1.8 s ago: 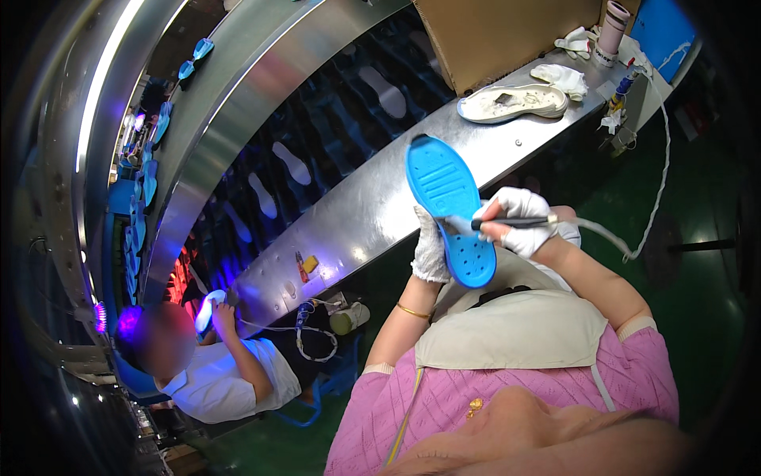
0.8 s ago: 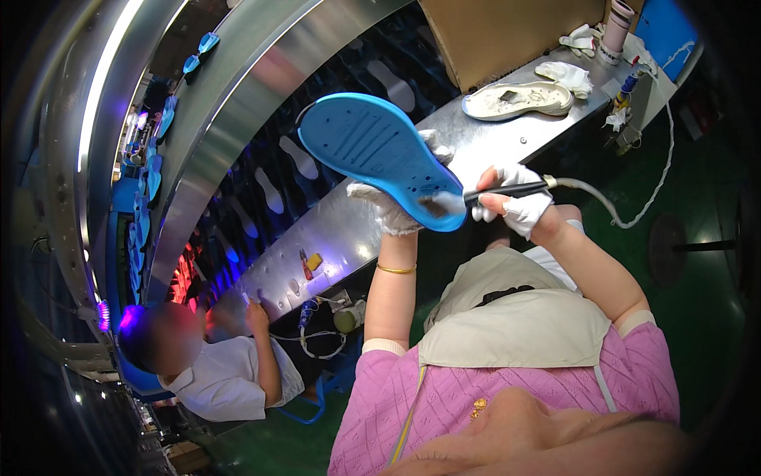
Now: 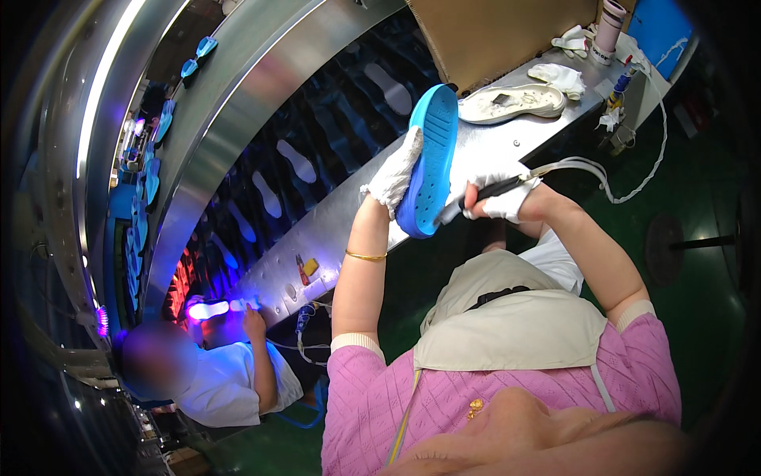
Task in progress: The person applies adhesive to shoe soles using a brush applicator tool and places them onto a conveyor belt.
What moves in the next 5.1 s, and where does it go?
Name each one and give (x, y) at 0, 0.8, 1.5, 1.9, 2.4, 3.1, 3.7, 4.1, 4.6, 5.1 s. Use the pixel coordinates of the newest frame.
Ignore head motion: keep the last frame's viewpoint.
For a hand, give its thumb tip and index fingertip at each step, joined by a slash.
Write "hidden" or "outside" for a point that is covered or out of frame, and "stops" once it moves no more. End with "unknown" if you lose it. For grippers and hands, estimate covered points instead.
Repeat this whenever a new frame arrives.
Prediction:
black brush applicator with hose: (490, 192) (502, 153) (500, 184) (485, 205) (480, 231) (494, 197) (489, 197) (493, 196) (492, 203) (501, 183)
blue shoe sole: (430, 161) (374, 163) (453, 199) (434, 188) (415, 177) (405, 141) (403, 134) (404, 130) (455, 150) (460, 181)
left hand: (414, 127)/(434, 139) (316, 147)/(371, 123) (407, 181)/(449, 161) (385, 180)/(424, 157) (363, 165)/(407, 144) (368, 174)/(402, 137) (359, 160)/(404, 128) (358, 147)/(407, 122) (406, 133)/(445, 139) (439, 149)/(457, 158)
right hand: (474, 215)/(470, 210) (488, 170)/(490, 157) (475, 191)/(475, 179) (469, 221)/(462, 205) (466, 236)/(463, 226) (469, 204)/(469, 197) (469, 207)/(468, 201) (471, 211)/(473, 200) (481, 225)/(476, 220) (489, 208)/(483, 202)

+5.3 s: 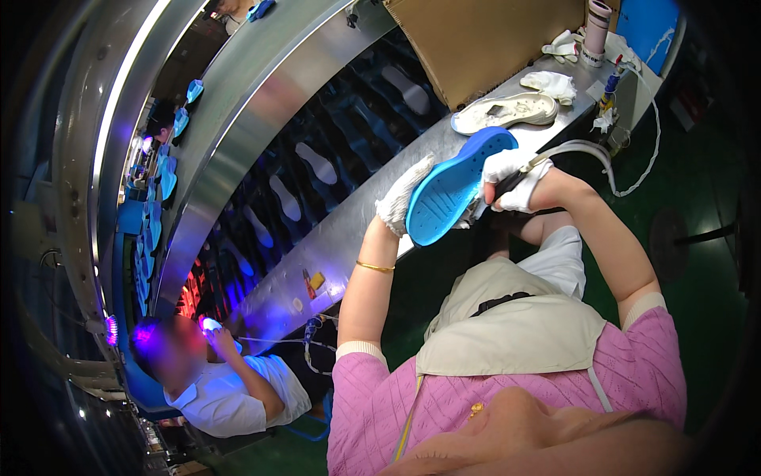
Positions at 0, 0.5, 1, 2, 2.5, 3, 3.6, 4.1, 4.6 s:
black brush applicator with hose: (502, 186) (519, 116) (496, 163) (466, 208) (505, 165) (494, 162) (482, 174) (504, 186) (483, 197)
blue shoe sole: (457, 186) (453, 186) (438, 183) (398, 161) (214, 89) (220, 82) stops
blue shoe sole: (168, 176) (168, 176) (168, 176) (168, 176) (168, 176) (168, 176) (159, 196) (400, 273) (440, 250)
left hand: (428, 160)/(450, 169) (414, 177)/(471, 179) (401, 184)/(444, 175) (353, 181)/(404, 155) (234, 78)/(239, 64) (177, 190)/(166, 188) (151, 222)/(142, 213) (322, 188)/(374, 188) (378, 225)/(425, 195)
right hand: (499, 203)/(490, 199) (500, 118)/(501, 115) (482, 169)/(478, 158) (443, 217)/(447, 208) (479, 170)/(482, 157) (474, 168)/(477, 158) (461, 186)/(461, 173) (486, 196)/(491, 186) (460, 207)/(463, 198)

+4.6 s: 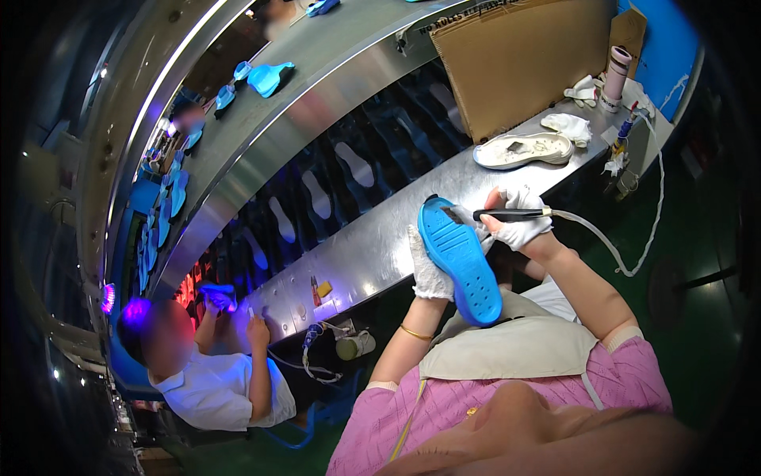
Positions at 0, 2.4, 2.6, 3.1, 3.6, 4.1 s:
black brush applicator with hose: (504, 214) (501, 228) (496, 237) (497, 241) (502, 211) (516, 210)
blue shoe sole: (459, 259) (406, 190) (422, 184) (456, 197) (452, 202) (419, 215)
left hand: (405, 230)/(452, 209) (367, 222)/(431, 172) (385, 205)/(445, 173) (447, 167)/(460, 180) (444, 170)/(459, 181) (385, 189)/(429, 185)
right hand: (484, 220)/(487, 213) (483, 237)/(485, 230) (484, 253)/(483, 244) (486, 258)/(481, 253) (491, 229)/(489, 227) (505, 224)/(503, 217)

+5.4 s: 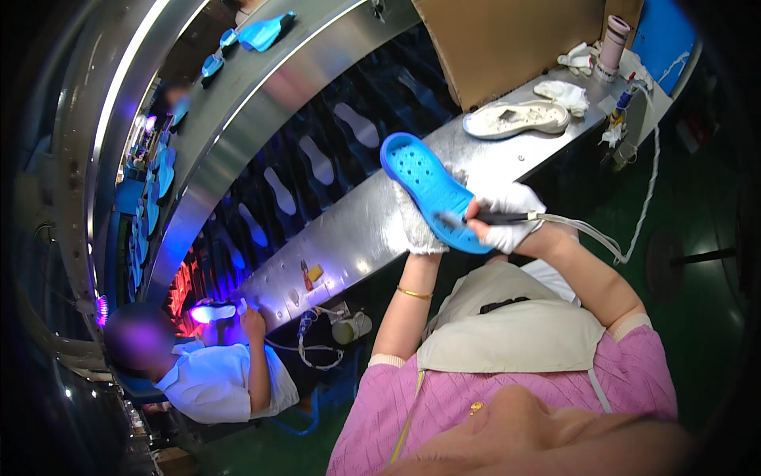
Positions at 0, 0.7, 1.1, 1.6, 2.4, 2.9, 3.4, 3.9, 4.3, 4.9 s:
black brush applicator with hose: (496, 218) (490, 227) (487, 230) (490, 216) (494, 208) (500, 189) (488, 227) (493, 196) (510, 114) (524, 163)
blue shoe sole: (436, 194) (423, 159) (413, 157) (409, 150) (460, 173) (459, 188) (429, 156) (428, 166) (446, 195) (312, 137)
left hand: (390, 184)/(428, 163) (388, 186)/(423, 157) (378, 189)/(415, 153) (368, 176)/(411, 143) (419, 149)/(450, 160) (437, 157)/(460, 174) (390, 163)/(431, 147) (398, 178)/(435, 161) (407, 197)/(459, 183) (255, 154)/(322, 108)
right hand: (470, 229)/(468, 222) (472, 229)/(473, 220) (467, 236)/(467, 230) (470, 232)/(468, 225) (480, 233)/(477, 224) (497, 213)/(492, 206) (466, 228)/(464, 222) (471, 211)/(469, 201) (481, 127)/(484, 125) (499, 171)/(504, 160)

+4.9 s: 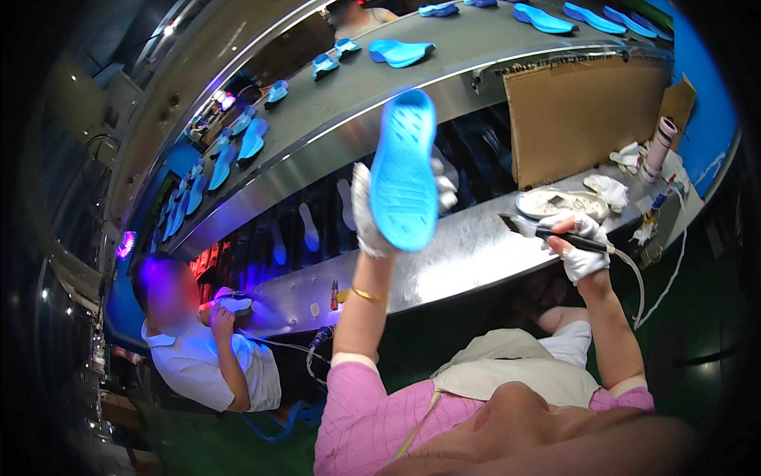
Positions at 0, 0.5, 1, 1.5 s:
black brush applicator with hose: (566, 238) (551, 239) (558, 249) (537, 250)
blue shoe sole: (404, 170) (304, 102) stops
blue shoe sole: (252, 139) (252, 139) (254, 138) (316, 98)
left hand: (357, 166)/(423, 150) (324, 114)/(318, 105) (257, 140)/(260, 145) (313, 117)/(304, 112)
right hand: (546, 241)/(552, 232) (536, 245)/(541, 237) (543, 253)/(548, 245) (522, 258)/(526, 248)

